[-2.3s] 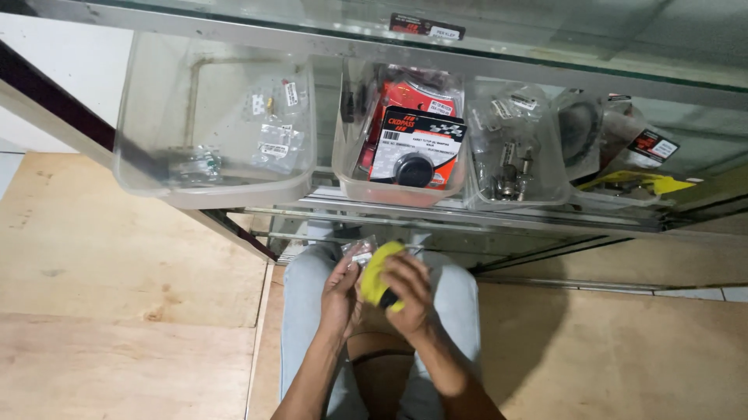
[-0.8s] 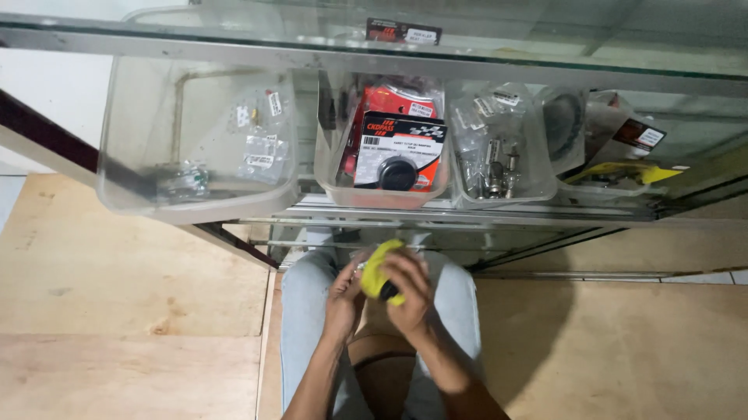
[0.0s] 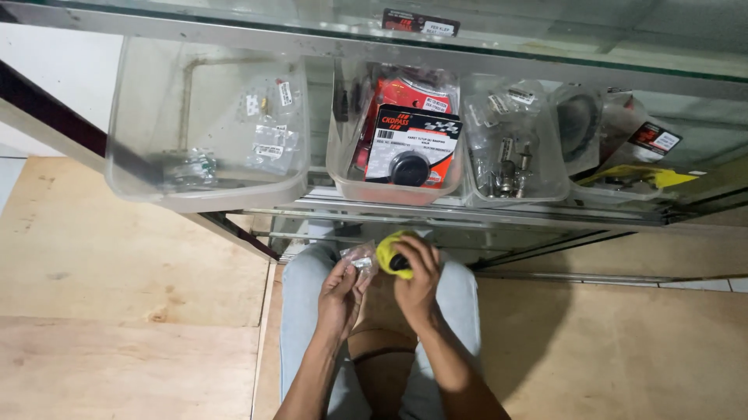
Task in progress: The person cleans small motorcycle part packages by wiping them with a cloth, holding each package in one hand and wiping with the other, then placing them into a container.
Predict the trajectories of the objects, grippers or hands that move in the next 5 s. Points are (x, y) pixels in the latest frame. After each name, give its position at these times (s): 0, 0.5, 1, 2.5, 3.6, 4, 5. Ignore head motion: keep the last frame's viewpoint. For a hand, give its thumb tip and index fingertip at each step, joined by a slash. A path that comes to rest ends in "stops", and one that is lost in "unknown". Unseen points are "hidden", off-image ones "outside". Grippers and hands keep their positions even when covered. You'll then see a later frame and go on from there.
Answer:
yellow and black cloth: (395, 254) (382, 259) (391, 251) (380, 258) (384, 256) stops
small clear parts packet: (360, 259) (355, 259) (366, 268) hidden hidden hidden (482, 111)
small clear packet with brass part: (258, 105) (258, 105) (258, 105) hidden hidden hidden (350, 266)
left hand: (351, 267)/(361, 250) (347, 266)/(355, 247) (357, 268)/(369, 259) (499, 137)/(459, 116) (277, 132)/(283, 98) (268, 95)/(252, 71) (343, 271)/(338, 264)
right hand: (407, 268)/(397, 246) (391, 267)/(381, 249) (399, 259)/(392, 241) (393, 270)/(388, 245) (397, 263)/(387, 243) (398, 261)/(389, 240) (398, 268)/(388, 243)

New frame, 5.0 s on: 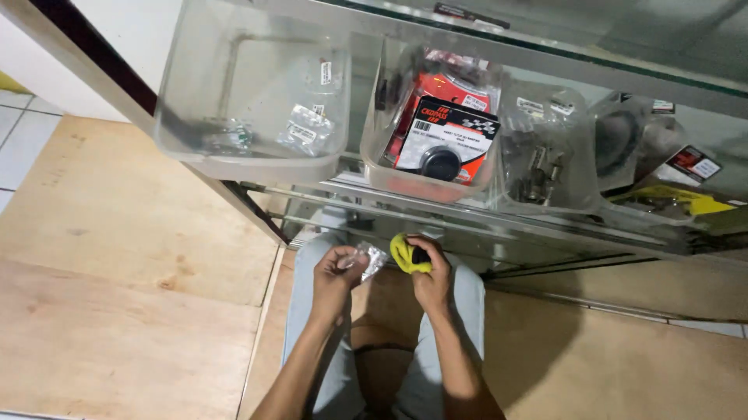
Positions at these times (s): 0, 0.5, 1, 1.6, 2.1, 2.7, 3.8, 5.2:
yellow and black cloth: (409, 253) (396, 261) (388, 262) (404, 257) (404, 254) (422, 248) (433, 251) (393, 267)
small clear packet with brass part: (369, 259) (377, 247) (375, 243) (383, 248) (386, 253) (389, 259) (392, 260) (384, 277)
left hand: (364, 261)/(360, 255) (367, 250)/(381, 239) (366, 252)/(380, 241) (373, 257)/(387, 243) (383, 269)/(397, 253) (375, 259)/(388, 248) (374, 260)/(387, 249) (383, 269)/(393, 256)
right hand: (417, 267)/(411, 240) (403, 274)/(390, 261) (399, 279)/(382, 265) (414, 270)/(402, 253) (414, 268)/(401, 250) (430, 260)/(422, 240) (439, 264)/(433, 244) (401, 281)/(390, 268)

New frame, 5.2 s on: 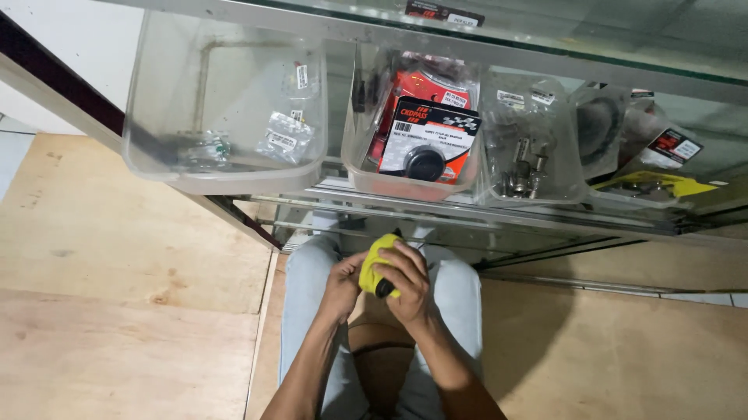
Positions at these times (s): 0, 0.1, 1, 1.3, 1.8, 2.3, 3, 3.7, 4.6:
yellow and black cloth: (379, 265) (390, 255) (374, 274) (399, 249) (382, 261) (380, 288) (375, 266) (401, 245) (377, 260)
small clear packet with brass part: (372, 274) (372, 275) (362, 243) (369, 254) (365, 248) (370, 255) (358, 245) (369, 258) hidden
left hand: (370, 266)/(379, 252) (369, 266)/(380, 254) (354, 254)/(366, 239) (354, 256)/(366, 244) (355, 255)/(367, 242) (355, 249)/(365, 249) (356, 251)/(370, 244) (362, 270)/(371, 246) (371, 274)/(381, 251)
right hand: (388, 278)/(376, 266) (401, 267)/(389, 251) (387, 279)/(378, 268) (411, 262)/(401, 242) (395, 274)/(384, 259) (394, 287)/(379, 251) (384, 282)/(377, 273) (411, 255)/(402, 242) (387, 271)/(379, 259)

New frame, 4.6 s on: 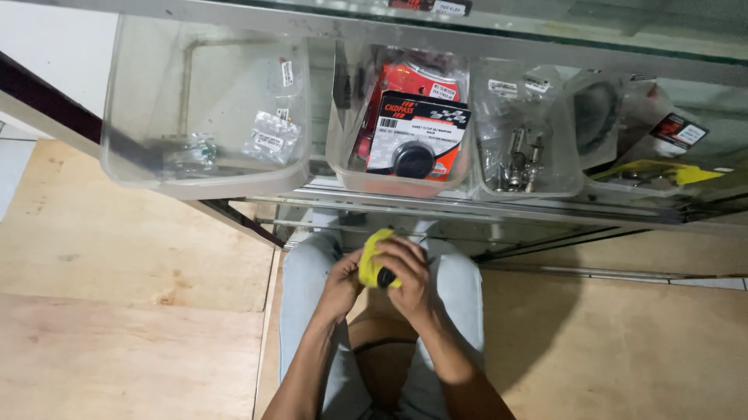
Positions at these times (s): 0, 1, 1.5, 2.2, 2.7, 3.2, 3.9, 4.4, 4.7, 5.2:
yellow and black cloth: (376, 259) (368, 274) (365, 269) (385, 250) (388, 251) (398, 246) (396, 257) (383, 260) (405, 245) (400, 240)
small clear packet with brass part: hidden (360, 240) (355, 244) (371, 269) (363, 254) (371, 254) (361, 249) (359, 246) (372, 256) (369, 260)
left hand: (372, 272)/(381, 250) (357, 264)/(364, 240) (360, 265)/(368, 241) (369, 276)/(379, 248) (364, 271)/(372, 241) (364, 270)/(373, 244) (349, 249)/(363, 238) (353, 251)/(365, 238) (358, 256)/(372, 248) (352, 253)/(368, 248)
right hand: (387, 270)/(378, 258) (378, 285)/(366, 277) (369, 279)/(366, 265) (393, 261)/(388, 246) (396, 263)/(388, 246) (407, 257)/(401, 237) (409, 266)/(402, 247) (396, 270)/(387, 254) (416, 256)/(405, 240) (409, 249)/(400, 237)

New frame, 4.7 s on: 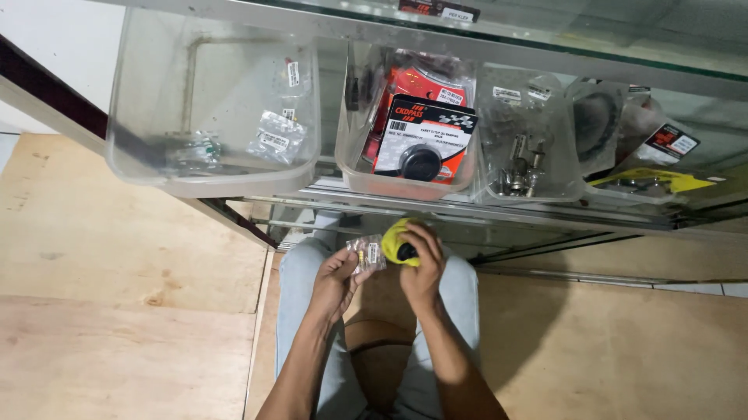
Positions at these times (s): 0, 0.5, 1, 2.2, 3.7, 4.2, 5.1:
yellow and black cloth: (400, 243) (395, 238) (382, 249) (378, 285) (415, 257) (418, 252) (426, 245)
small clear packet with brass part: (367, 254) (364, 258) (361, 263) (363, 247) (377, 280) (375, 275) (373, 271)
left hand: (353, 254)/(367, 246) (347, 251)/(362, 246) (354, 258)/(366, 248) (351, 248)/(369, 245) (365, 271)/(377, 268) (362, 269)/(374, 266) (357, 263)/(372, 260)
right hand: (411, 253)/(400, 238) (404, 246)/(395, 235) (392, 257)/(385, 242) (389, 275)/(388, 267) (421, 278)/(406, 269) (422, 274)/(409, 267) (430, 254)/(423, 233)

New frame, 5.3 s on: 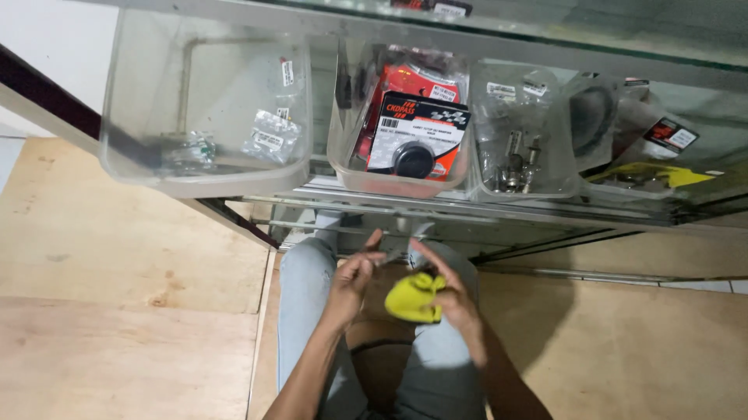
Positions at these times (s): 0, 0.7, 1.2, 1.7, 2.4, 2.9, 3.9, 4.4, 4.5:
yellow and black cloth: (415, 297) (424, 285) (422, 252) (432, 250) (399, 274) (400, 273) (421, 267) (426, 250) (422, 247)
small clear packet with brass part: (374, 260) (389, 249) (384, 250) (391, 254) hidden hidden (387, 267) (387, 272) (393, 275)
left hand: (370, 262)/(385, 257) (368, 246)/(384, 233) (379, 255)/(388, 242) (385, 261)/(396, 245) (391, 283)/(400, 250) (389, 289)/(404, 262) (381, 274)/(390, 254) (374, 278)/(385, 257) (378, 280)/(388, 263)
right hand: (426, 300)/(416, 247) (445, 296)/(417, 266) (431, 267)/(419, 254) (435, 265)/(430, 253) (409, 285)/(398, 277) (412, 285)/(399, 275) (422, 279)/(417, 269) (433, 266)/(429, 249) (428, 262)/(424, 240)

